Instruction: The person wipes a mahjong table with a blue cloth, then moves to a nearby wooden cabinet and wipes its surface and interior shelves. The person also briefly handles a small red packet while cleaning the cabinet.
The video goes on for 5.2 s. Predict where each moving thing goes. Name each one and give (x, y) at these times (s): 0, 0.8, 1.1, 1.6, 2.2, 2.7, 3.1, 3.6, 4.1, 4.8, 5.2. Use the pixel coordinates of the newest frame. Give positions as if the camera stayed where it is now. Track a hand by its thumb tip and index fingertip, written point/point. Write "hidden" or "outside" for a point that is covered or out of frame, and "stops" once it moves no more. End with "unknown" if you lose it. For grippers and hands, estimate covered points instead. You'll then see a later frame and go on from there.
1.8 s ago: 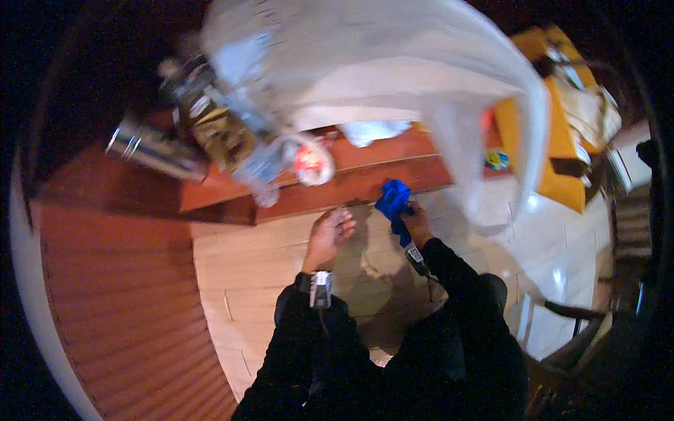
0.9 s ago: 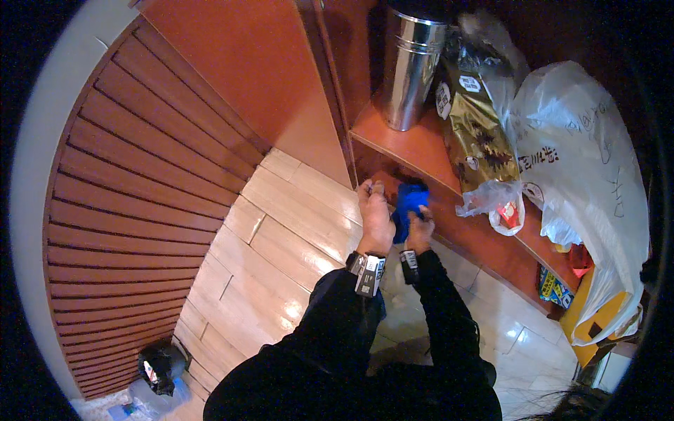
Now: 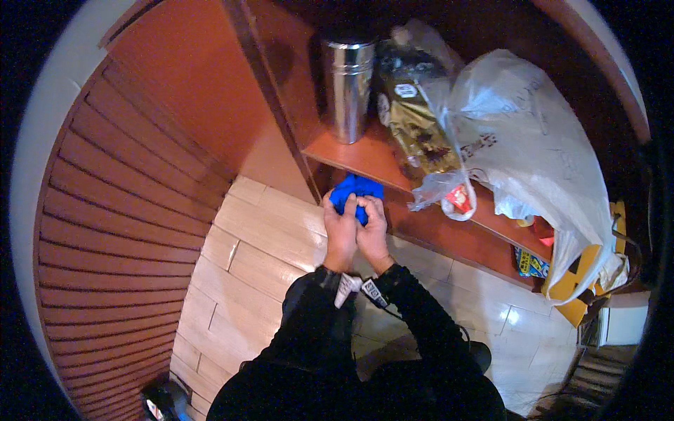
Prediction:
blue cloth: (356, 194) (356, 165) (383, 203) (379, 200) (495, 228) (497, 233) (504, 257) (523, 260) (528, 266) (521, 304) (546, 319)
left hand: (349, 197)/(342, 189) (343, 190)/(336, 174) (360, 219)/(356, 203) (378, 214)/(368, 196) (476, 247)/(491, 229) (480, 238)/(491, 230) (489, 257)/(502, 251) (523, 248)/(534, 239) (525, 255)/(538, 247) (508, 337)/(527, 328) unknown
right hand: (352, 216)/(356, 201) (346, 214)/(354, 189) (368, 255)/(381, 226) (402, 294)/(407, 287) (386, 294)/(389, 291) (392, 293)/(392, 291) (390, 292)/(390, 288) (383, 283)/(382, 280) (448, 283)/(438, 278) (487, 316)/(500, 295) (546, 318)/(546, 312)

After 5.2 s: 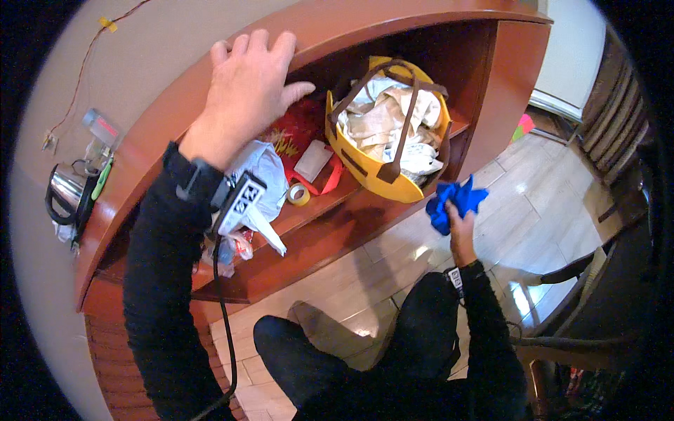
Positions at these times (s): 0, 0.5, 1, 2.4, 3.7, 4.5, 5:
blue cloth: (455, 201) (428, 176) (379, 137) (403, 144) (413, 141) (410, 141) (398, 147)
yellow and brown tote bag: (388, 128) (382, 123) (353, 98) (353, 106) stops
small red packet: (241, 244) hidden hidden hidden (248, 237) (266, 265) (268, 284)
left hand: (306, 77)/(293, 31) (319, 72)/(297, 37) (310, 67)/(293, 37) (320, 105)/(295, 79) (267, 248)/(250, 230) (283, 281)/(277, 277) (287, 299)/(280, 297)
right hand: (449, 203)/(450, 196) (416, 176)/(420, 170) (361, 141)/(361, 141) (400, 168)/(410, 162) (408, 161)/(420, 153) (406, 164)/(419, 159) (402, 165)/(407, 153)

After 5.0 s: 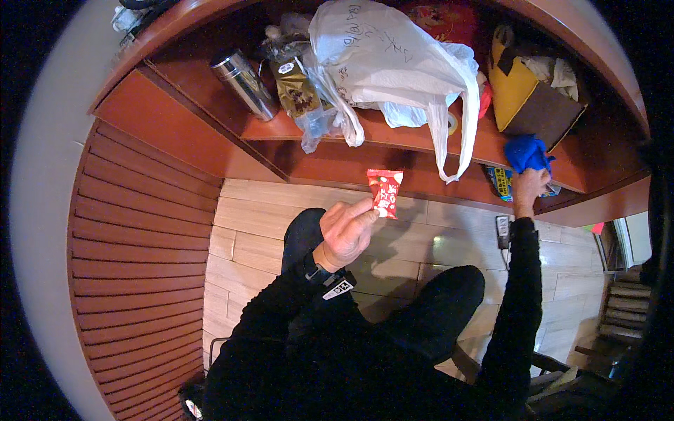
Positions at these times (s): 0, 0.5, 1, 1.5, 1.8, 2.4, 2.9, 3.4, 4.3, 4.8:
blue cloth: (527, 154) (403, 241) (418, 217) (408, 224) (411, 227) (396, 243) (405, 254) (406, 260) (518, 142) (559, 167)
small red packet: (384, 193) (400, 205) (405, 210) (391, 219) (381, 217) (375, 218) (367, 129) (350, 134) (365, 126) (365, 126)
left hand: (372, 215)/(376, 211) (385, 226)/(389, 223) (394, 234)/(395, 230) (398, 232)/(394, 220) (384, 221)/(382, 209) (374, 220)/(375, 213) (370, 138)/(360, 122) (324, 106)/(325, 106) unknown
right hand: (519, 170)/(529, 165) (406, 230)/(408, 199) (400, 224)/(404, 202) (392, 237)/(400, 218) (406, 231)/(410, 219) (394, 243)/(396, 234) (402, 251)/(401, 245) (404, 258)/(404, 252) (495, 162)/(513, 142) (548, 178)/(562, 171)

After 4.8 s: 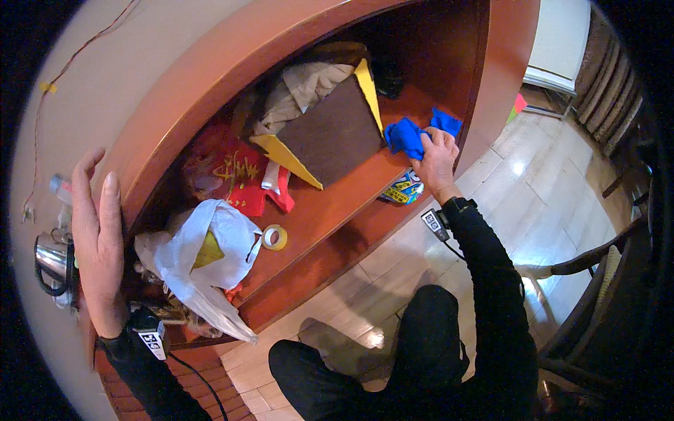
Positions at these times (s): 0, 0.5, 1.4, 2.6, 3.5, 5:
blue cloth: (415, 135) (412, 100) (389, 160) (326, 208) (354, 205) (131, 374)
left hand: (106, 179)/(99, 155) (110, 178)/(112, 165) (131, 167)/(119, 161) (128, 251)/(99, 232) (100, 315)/(81, 326) (131, 370)/(127, 353)
right hand: (415, 156)/(420, 135) (418, 115)/(425, 100) (375, 195)/(386, 177) (342, 233)/(331, 213) (366, 225)/(360, 203) (141, 374)/(114, 369)

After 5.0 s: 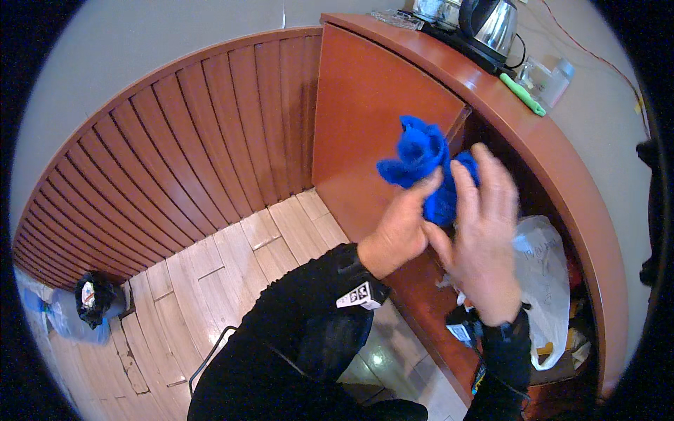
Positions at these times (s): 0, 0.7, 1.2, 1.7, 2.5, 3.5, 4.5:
blue cloth: (427, 163) (419, 123) (427, 112) (407, 104) (333, 51) (349, 141) (397, 190)
left hand: (432, 168)/(447, 160) (425, 135)/(395, 104) (439, 135)/(419, 92) (421, 127)/(402, 85) (351, 60)/(331, 52) (361, 151)/(341, 131) (408, 205)/(382, 176)
right hand: (450, 211)/(470, 161) (532, 175)/(554, 160) (471, 120)/(484, 89) (438, 119)/(426, 81) (426, 95)/(425, 74) (432, 91)/(432, 71) (442, 90)/(436, 70)

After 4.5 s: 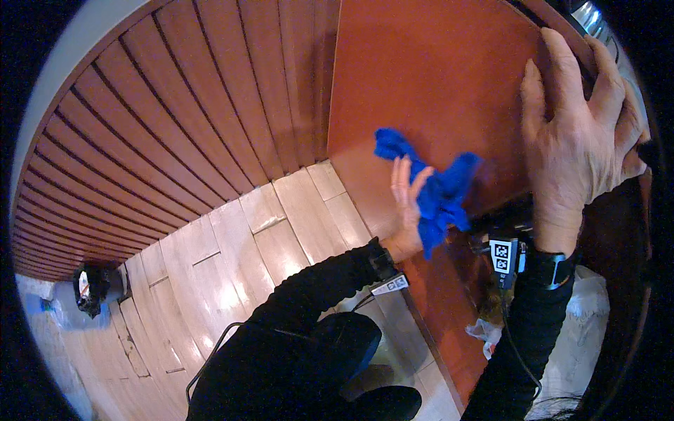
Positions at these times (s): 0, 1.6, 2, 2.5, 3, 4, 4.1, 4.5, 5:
blue cloth: (437, 189) (362, 176) (459, 209) (480, 200) (547, 126) (635, 293) (637, 288) (637, 283) (634, 322)
left hand: (448, 210)/(419, 167) (372, 185)/(368, 176) (466, 227)/(460, 187) (485, 216)/(492, 167) (558, 183)/(552, 95) unknown
right hand: (546, 72)/(547, 37) (546, 86)/(568, 46) (518, 128)/(541, 56) (536, 113)/(528, 73) (589, 220)/(622, 177) unknown

